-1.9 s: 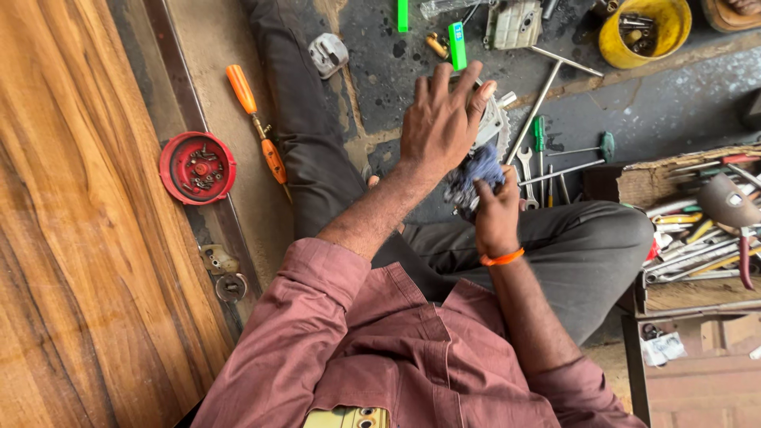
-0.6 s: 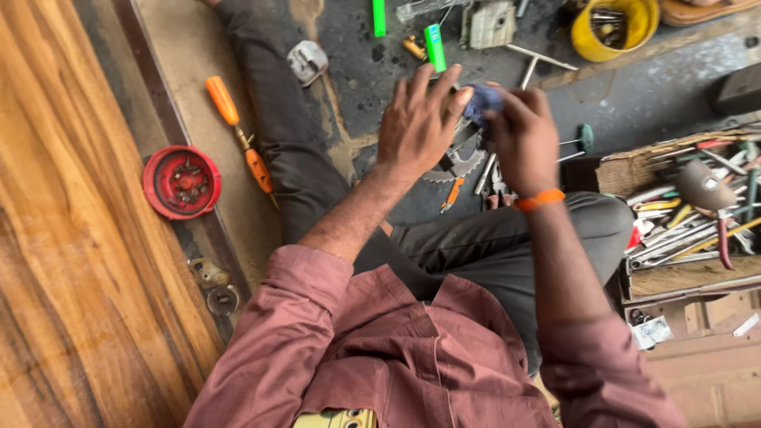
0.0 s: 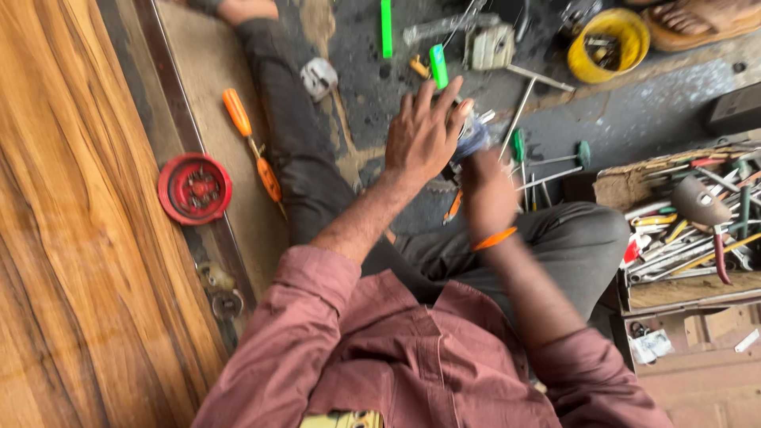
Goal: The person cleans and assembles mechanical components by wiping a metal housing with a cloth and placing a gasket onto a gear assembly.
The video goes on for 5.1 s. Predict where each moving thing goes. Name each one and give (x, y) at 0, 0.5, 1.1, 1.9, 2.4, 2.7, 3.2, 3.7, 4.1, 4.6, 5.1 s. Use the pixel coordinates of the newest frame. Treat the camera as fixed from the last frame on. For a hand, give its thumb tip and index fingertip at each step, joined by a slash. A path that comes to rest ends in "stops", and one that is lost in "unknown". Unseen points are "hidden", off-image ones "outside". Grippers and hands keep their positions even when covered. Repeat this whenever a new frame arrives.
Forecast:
silver metal housing: (464, 131) (453, 124) (453, 124) (453, 124) (463, 131) (461, 119) (473, 130) (469, 143) (462, 155) (450, 151) (453, 167)
blue cloth rag: (472, 140) (545, 170) (487, 142) (535, 135) (486, 188) (490, 142) (502, 141) (496, 162) (491, 176) (433, 205) (480, 191)
left hand: (467, 110)/(454, 81) (458, 208)/(446, 193) (558, 287)/(561, 225) (478, 132)/(427, 33) (461, 173)/(452, 75) (488, 118)/(428, 81) (501, 133)/(470, 92) (500, 152)/(442, 100) (472, 143)/(452, 104) (452, 109)/(426, 92) (483, 139)/(462, 136)
right hand: (472, 171)/(468, 158) (552, 169)/(542, 166) (469, 165)/(475, 149) (530, 135)/(536, 126) (500, 187)/(496, 172) (475, 173)/(476, 148) (485, 173)/(488, 162) (485, 181)/(488, 162) (484, 191)/(484, 179) (462, 203)/(455, 191) (494, 192)/(492, 188)

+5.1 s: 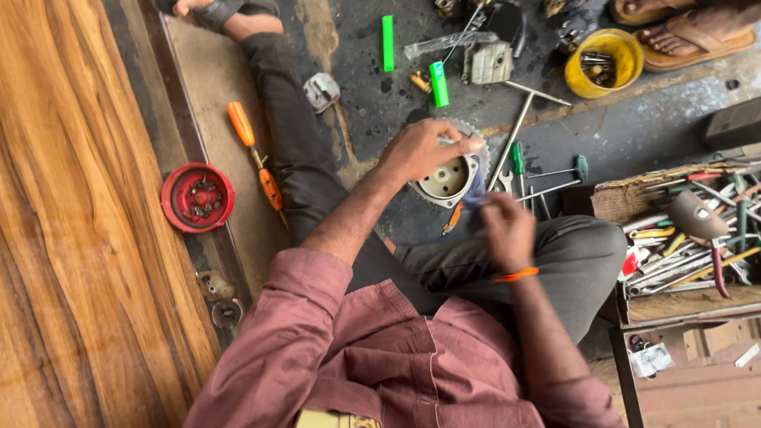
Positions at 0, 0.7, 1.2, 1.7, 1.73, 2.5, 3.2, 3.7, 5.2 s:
silver metal housing: (446, 174) (440, 170) (453, 155) (440, 135) (439, 133) (446, 146) (449, 140) (450, 144) (454, 137)
blue cloth rag: (476, 196) (478, 171) (471, 197) (479, 188) (481, 186) (483, 164) (470, 173) (484, 164) (480, 142)
left hand: (475, 145)/(455, 143) (474, 145)/(453, 128) (490, 167)/(454, 124) (469, 162)/(415, 91) (467, 165)/(415, 93) (461, 180)/(451, 97) (464, 161)/(447, 96) (465, 162)/(447, 99) (465, 153)/(444, 94)
right hand: (489, 197)/(487, 193) (476, 187)/(477, 188) (456, 199)/(463, 193) (484, 187)/(478, 181) (486, 186)/(480, 180) (475, 175)/(485, 174) (479, 175)/(481, 159) (489, 174)/(488, 153) (479, 159)/(484, 151)

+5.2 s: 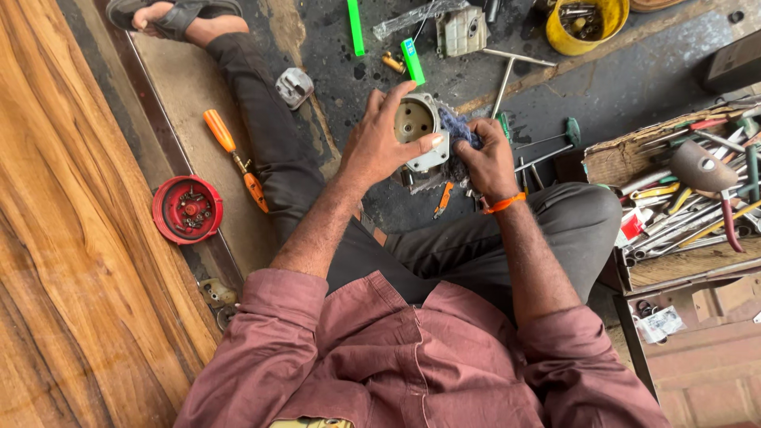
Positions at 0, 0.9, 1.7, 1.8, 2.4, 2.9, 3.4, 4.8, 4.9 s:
blue cloth rag: (457, 127) (458, 131) (417, 230) (407, 215) (433, 217) (446, 222) (435, 217) (426, 203) (427, 202)
left hand: (438, 141)/(410, 83) (437, 144)/(410, 84) (384, 201)/(408, 212) (392, 211)/(418, 222) (428, 191)/(431, 192) (432, 194)/(443, 188) (427, 192)/(434, 191) (431, 185)/(435, 182) (431, 184)/(436, 182)
right hand: (458, 144)/(462, 136) (458, 146)/(462, 129) (407, 233)/(413, 220) (399, 237)/(409, 223) (455, 173)/(471, 163) (444, 177)/(457, 144) (451, 184)/(461, 151) (433, 203)/(442, 184) (431, 204)/(441, 183)

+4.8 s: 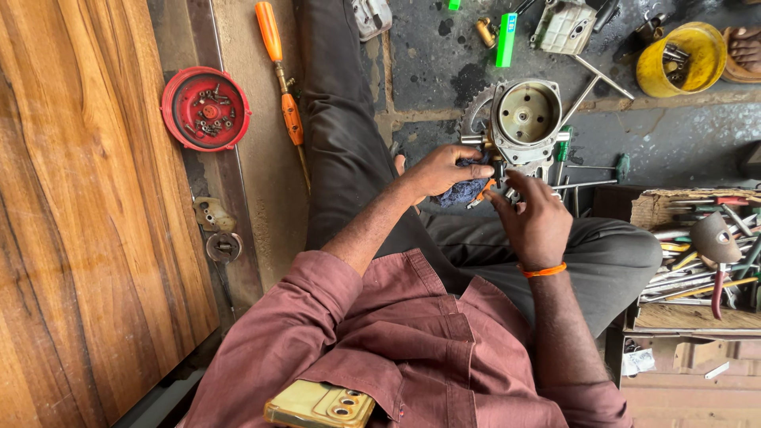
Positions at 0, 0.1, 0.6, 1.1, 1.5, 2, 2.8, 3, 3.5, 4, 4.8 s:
blue cloth rag: (464, 187) (465, 187) (428, 187) (437, 189) stops
handful of dark screws: hidden hidden hidden hidden (688, 94) (476, 232) (439, 219) (427, 215) stops
small dark screw: hidden hidden hidden hidden hidden hidden (550, 169) (538, 145) stops
left hand: (490, 172)/(487, 170) (491, 170)/(489, 170) (441, 152)/(429, 170) (441, 163)/(424, 146) (434, 165)/(431, 162) (475, 198)/(498, 210) (447, 196)/(462, 200) (431, 199)/(445, 200) (430, 193)/(445, 200) (428, 193)/(440, 201) (434, 185)/(439, 204)
right hand: (494, 192)/(511, 175) (492, 192)/(510, 174) (559, 173)/(555, 172) outside/(713, 36) (729, 74)/(704, 65) (504, 231)/(500, 210) (551, 182)/(559, 168) (545, 154)/(552, 141) (537, 155)/(548, 152) (536, 160)/(550, 144) (532, 157)/(541, 146)

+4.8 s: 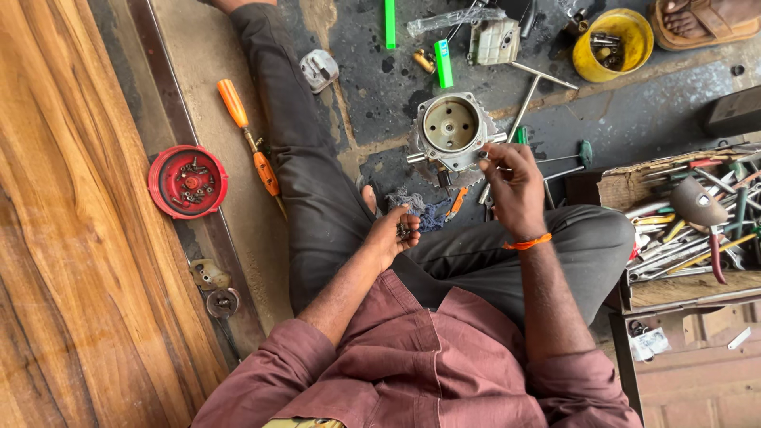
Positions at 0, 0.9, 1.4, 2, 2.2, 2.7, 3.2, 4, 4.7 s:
left hand: (406, 206)/(415, 222) (406, 205)/(415, 223) (406, 206)/(416, 223) (405, 205)/(415, 224) (405, 206)/(415, 224) (405, 205)/(415, 223) (405, 206)/(416, 223) (409, 211)/(419, 222) (415, 219)/(423, 218)

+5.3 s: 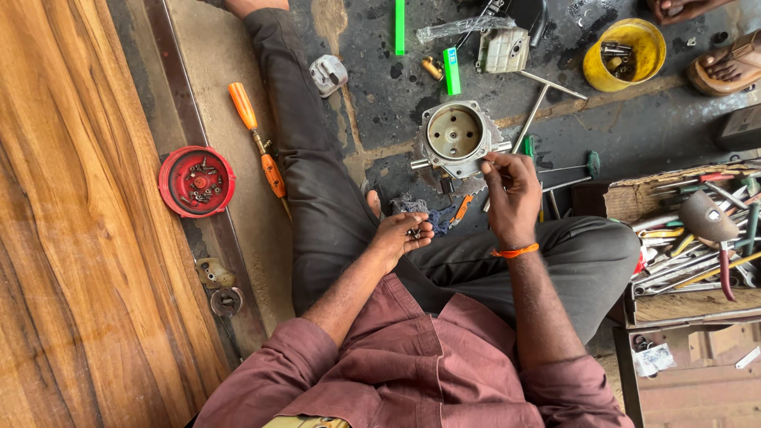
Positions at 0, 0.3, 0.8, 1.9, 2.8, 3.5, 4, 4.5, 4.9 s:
handful of dark screws: (415, 233) (415, 233) (441, 232) (408, 237) stops
small dark screw: hidden hidden (462, 209) (488, 128) stops
left hand: (416, 215)/(427, 217) (422, 213)/(431, 216) (450, 206)/(458, 217) (406, 215)/(421, 219) (411, 216)/(425, 220) (411, 216)/(426, 220) (410, 215)/(425, 219) (408, 216)/(423, 220) (411, 216)/(419, 219)
right hand: (481, 166)/(488, 160) (477, 159)/(487, 160) (463, 222)/(466, 205) (485, 136)/(491, 127) stops

